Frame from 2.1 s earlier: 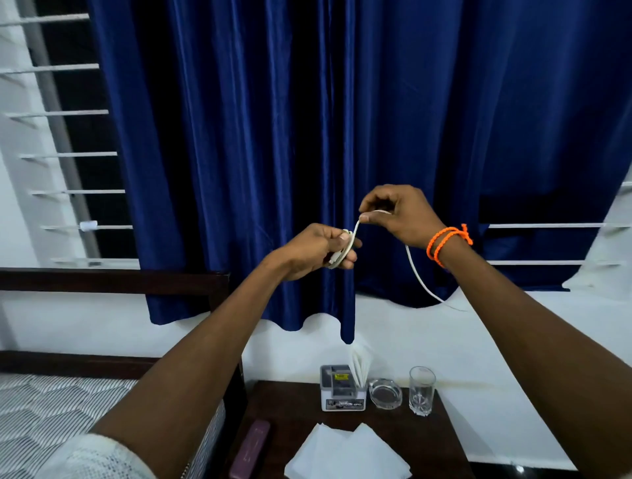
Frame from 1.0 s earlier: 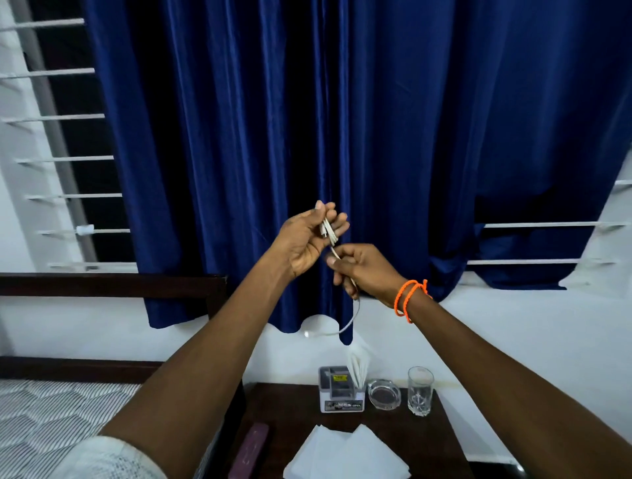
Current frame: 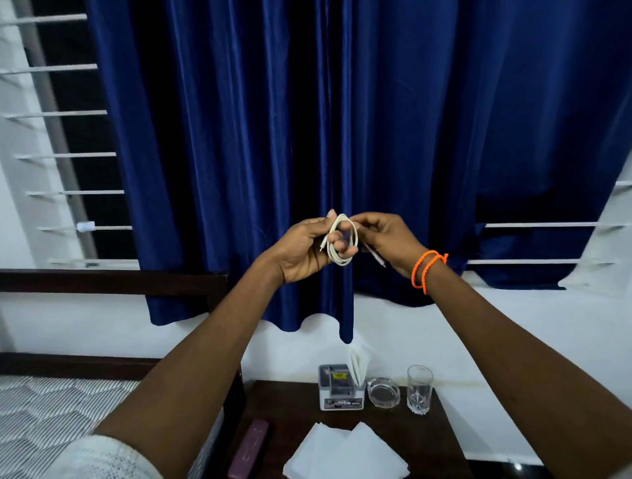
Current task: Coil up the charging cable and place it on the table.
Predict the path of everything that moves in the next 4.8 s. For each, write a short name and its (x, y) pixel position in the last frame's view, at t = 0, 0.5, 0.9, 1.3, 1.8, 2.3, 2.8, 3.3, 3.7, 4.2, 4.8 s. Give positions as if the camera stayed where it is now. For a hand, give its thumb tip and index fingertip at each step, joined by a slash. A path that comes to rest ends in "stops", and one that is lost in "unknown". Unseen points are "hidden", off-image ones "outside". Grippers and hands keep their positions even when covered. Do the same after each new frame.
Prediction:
white charging cable: (342, 240) (334, 223) (340, 238) (340, 245) (347, 258) (351, 261) (345, 258) (340, 247) (338, 247) (321, 253) (341, 266)
left hand: (337, 214)/(353, 231) (318, 206)/(331, 217) (319, 222)/(338, 232) (334, 229)/(338, 239) (349, 246)/(352, 255) (344, 252)/(351, 257) (341, 248)/(344, 247) (334, 242)/(338, 246) (333, 239)/(338, 243) (316, 246)/(318, 250) (314, 256)/(324, 274)
right hand: (352, 225)/(345, 226) (348, 225)/(336, 226) (353, 228)/(347, 230) (354, 232)/(348, 235) (358, 231)/(352, 234) (354, 234)/(346, 234) (355, 241)/(345, 251) (335, 260)/(343, 256) (346, 265)/(350, 256) (349, 257)/(351, 256) (345, 271)/(347, 268)

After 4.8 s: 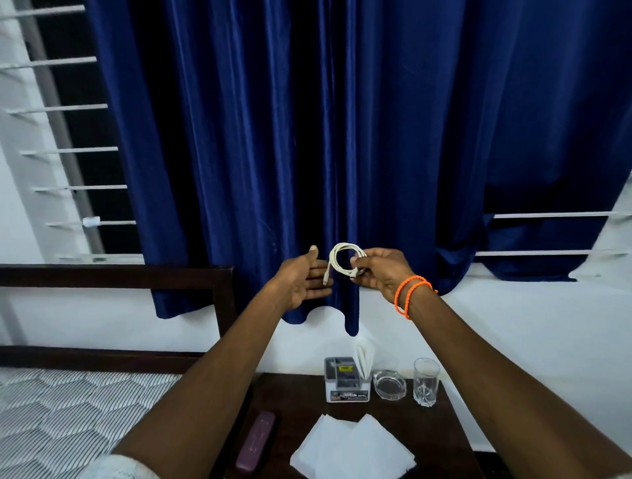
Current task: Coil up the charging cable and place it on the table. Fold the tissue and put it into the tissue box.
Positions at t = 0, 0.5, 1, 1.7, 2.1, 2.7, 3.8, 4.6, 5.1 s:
white charging cable: (347, 259) (330, 283) (304, 331) (290, 377) (291, 382) (289, 386) stops
left hand: (318, 249)/(329, 267) (321, 285)/(317, 292) (296, 332)/(293, 334) (284, 370)/(281, 368) (283, 379)/(284, 377) (273, 384)/(277, 383) (323, 422)/(326, 424) (358, 452)/(342, 444) (352, 430)/(348, 426)
right hand: (350, 263)/(353, 260) (333, 287)/(345, 285) (312, 331)/(317, 335) (297, 381)/(301, 379) (294, 388)/(299, 388) (294, 390)/(296, 392) (350, 431)/(352, 430) (375, 457)/(394, 439) (374, 438)/(388, 424)

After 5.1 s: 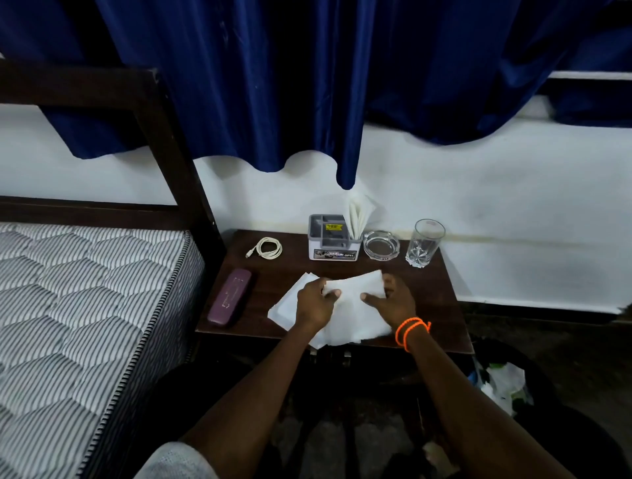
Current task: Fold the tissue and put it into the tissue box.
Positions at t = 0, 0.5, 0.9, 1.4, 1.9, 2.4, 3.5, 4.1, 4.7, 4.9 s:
stack of white paper tissues: (348, 309) (347, 289) (345, 298) (342, 306) (331, 308) (330, 303) (339, 282) (340, 278) (325, 289) (315, 294)
left hand: (336, 290)/(332, 286) (340, 277)/(337, 267) (338, 287)/(337, 281) (302, 301)/(297, 293) (301, 314)/(287, 304) (306, 286)/(297, 299) (336, 289)/(327, 270) (342, 288)/(326, 271) (333, 305)/(322, 315) (313, 308)/(310, 316)
right hand: (360, 299)/(376, 285) (361, 279)/(361, 269) (355, 293)/(358, 282) (363, 309)/(369, 304) (349, 305)/(355, 305) (348, 300)/(355, 300) (350, 286)/(351, 268) (359, 293)/(352, 272) (347, 276)/(344, 273) (333, 282)/(333, 270)

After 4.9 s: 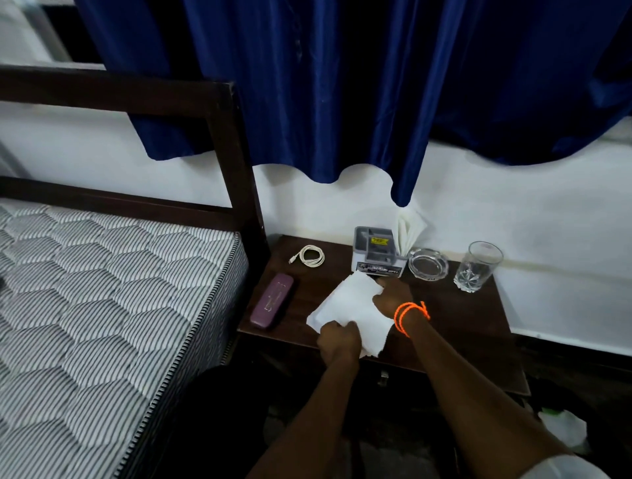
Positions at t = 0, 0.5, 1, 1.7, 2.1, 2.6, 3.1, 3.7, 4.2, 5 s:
stack of white paper tissues: (355, 308) (348, 313) (360, 315) (371, 300) (379, 294) (383, 291) (385, 286) (381, 284) stops
left hand: (355, 323)/(350, 330) (334, 326)/(326, 318) (330, 321)/(332, 310) (362, 295)/(352, 295) (369, 295)/(362, 282) (381, 300)/(373, 284) (378, 288)/(367, 278) (372, 302)/(363, 283) (379, 304)/(364, 274) (372, 302)/(363, 284)
right hand: (377, 298)/(376, 285) (355, 313)/(372, 293) (373, 309)/(380, 308) (391, 303)/(390, 294) (395, 301)/(401, 283) (396, 304)/(388, 282) (400, 297)/(394, 279) (394, 303)/(392, 281) (397, 306)/(393, 280) (390, 296)/(388, 279)

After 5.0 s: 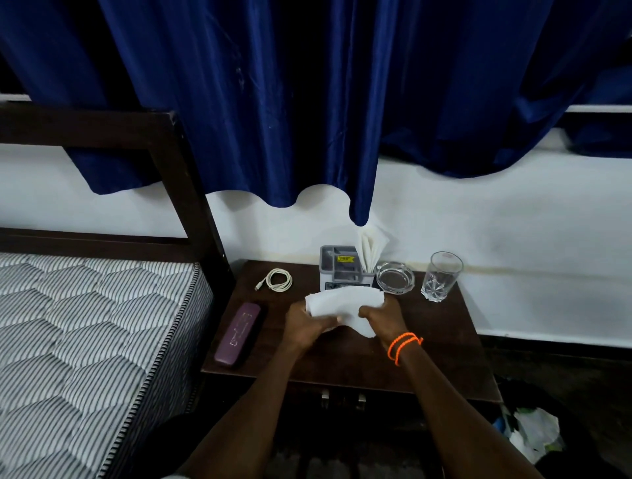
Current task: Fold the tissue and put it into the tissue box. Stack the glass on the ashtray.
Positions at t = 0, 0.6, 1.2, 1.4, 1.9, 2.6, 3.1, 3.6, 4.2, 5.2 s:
stack of white paper tissues: (348, 306) (346, 300) (343, 301) (338, 302) (329, 267) (327, 220) (329, 223) (327, 240) (327, 242) (329, 247)
left hand: (341, 324)/(331, 306) (341, 315)/(324, 298) (335, 312)/(319, 308) (325, 303)/(319, 308) (327, 279)/(323, 291) (324, 223)/(326, 241) (323, 227)/(324, 244) (318, 244)/(313, 252) (322, 260)/(316, 262) (430, 285)/(429, 278)
right hand: (359, 316)/(356, 299) (359, 316)/(362, 294) (356, 311)/(357, 296) (354, 306)/(355, 298) (334, 283)/(337, 278) (332, 234)/(345, 243) (333, 236)/(341, 243) (336, 244)/(337, 250) (331, 264)/(332, 266) (448, 292)/(458, 297)

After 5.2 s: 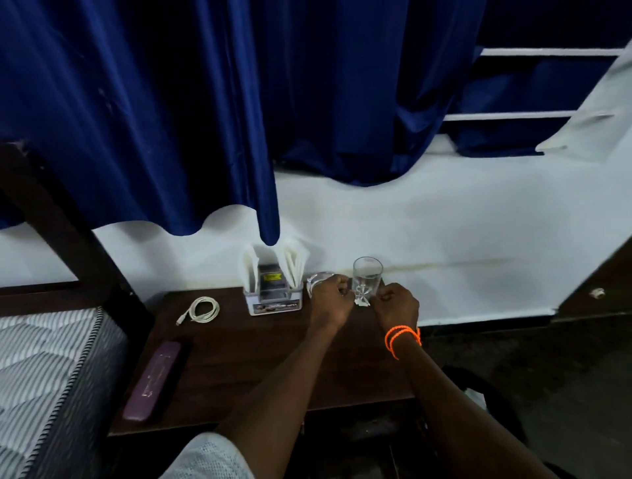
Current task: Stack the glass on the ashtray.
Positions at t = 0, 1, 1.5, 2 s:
clear drinking glass: (366, 281) (363, 275) (336, 259) (327, 269)
left hand: (352, 292)/(350, 286) (369, 284)/(355, 265) (336, 267)/(325, 245) (322, 278)/(317, 274)
right hand: (368, 297)/(378, 301) (356, 290)/(368, 272) (331, 273)/(342, 255) (324, 285)/(334, 267)

